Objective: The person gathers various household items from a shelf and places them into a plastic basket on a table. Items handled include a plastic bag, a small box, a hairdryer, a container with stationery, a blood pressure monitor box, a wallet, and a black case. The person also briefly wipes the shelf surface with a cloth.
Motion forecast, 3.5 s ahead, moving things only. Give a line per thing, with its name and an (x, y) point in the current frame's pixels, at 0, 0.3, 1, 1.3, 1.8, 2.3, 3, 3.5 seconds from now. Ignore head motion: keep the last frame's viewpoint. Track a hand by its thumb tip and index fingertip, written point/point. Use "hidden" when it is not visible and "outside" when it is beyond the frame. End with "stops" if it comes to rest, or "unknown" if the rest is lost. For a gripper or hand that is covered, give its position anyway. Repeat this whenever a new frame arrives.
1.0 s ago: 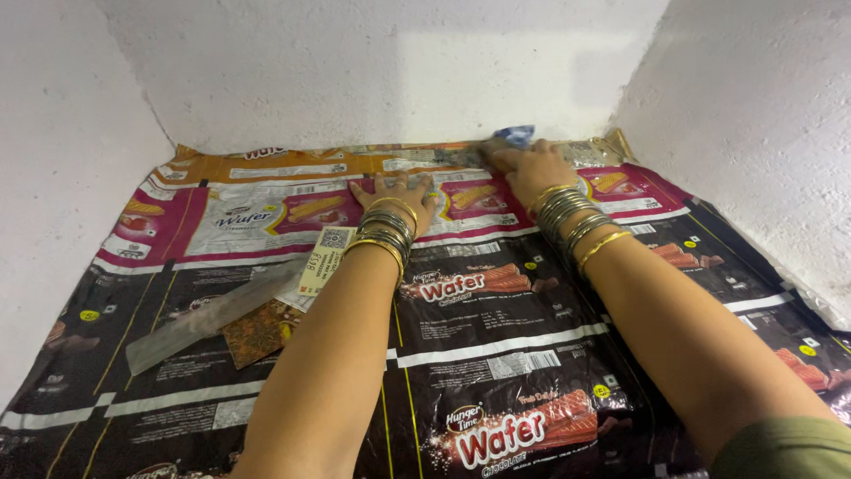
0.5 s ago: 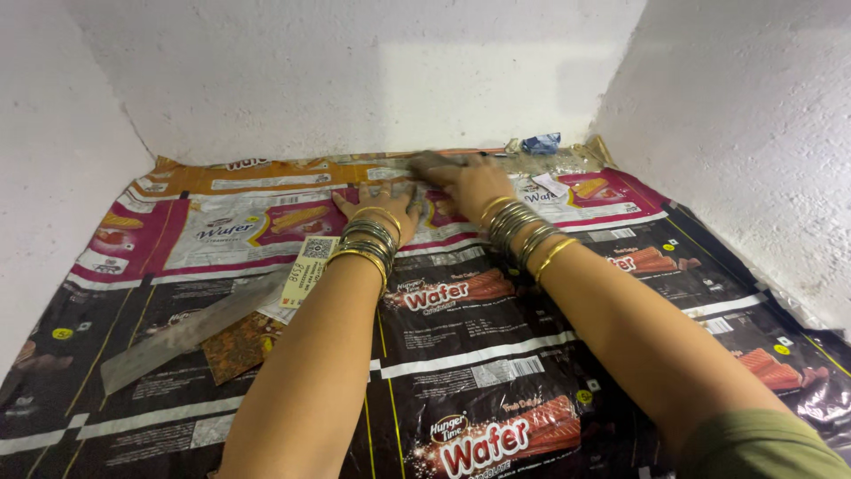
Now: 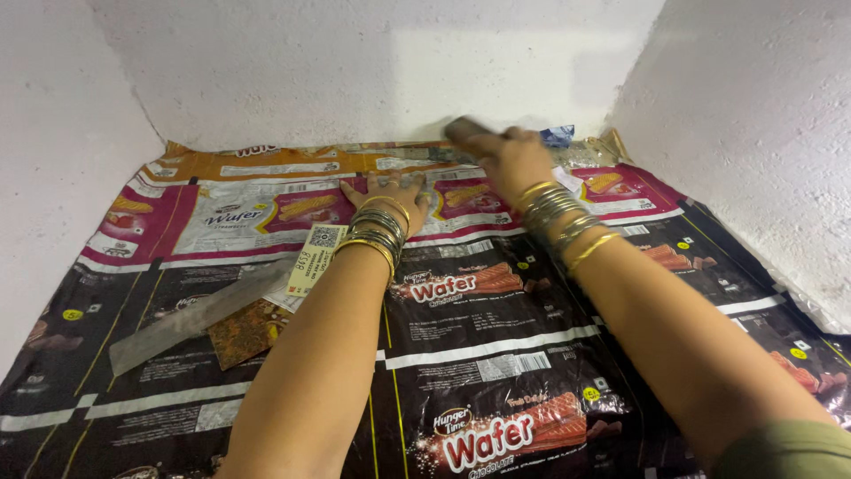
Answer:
brown wooden brush: (472, 136) (498, 146) (516, 137) (487, 146) (491, 150) (507, 138) (448, 146) (521, 146)
small crumpled blue wrapper: (557, 136) (557, 136) (557, 136) (557, 136) (557, 136) (592, 144) (585, 144) (585, 144)
right hand: (488, 159)/(475, 143) (513, 167)/(495, 152) (535, 169)/(521, 149) (502, 161)/(496, 148) (512, 149)/(506, 140) (522, 140)/(516, 130) (462, 168)/(455, 148) (528, 165)/(524, 149)

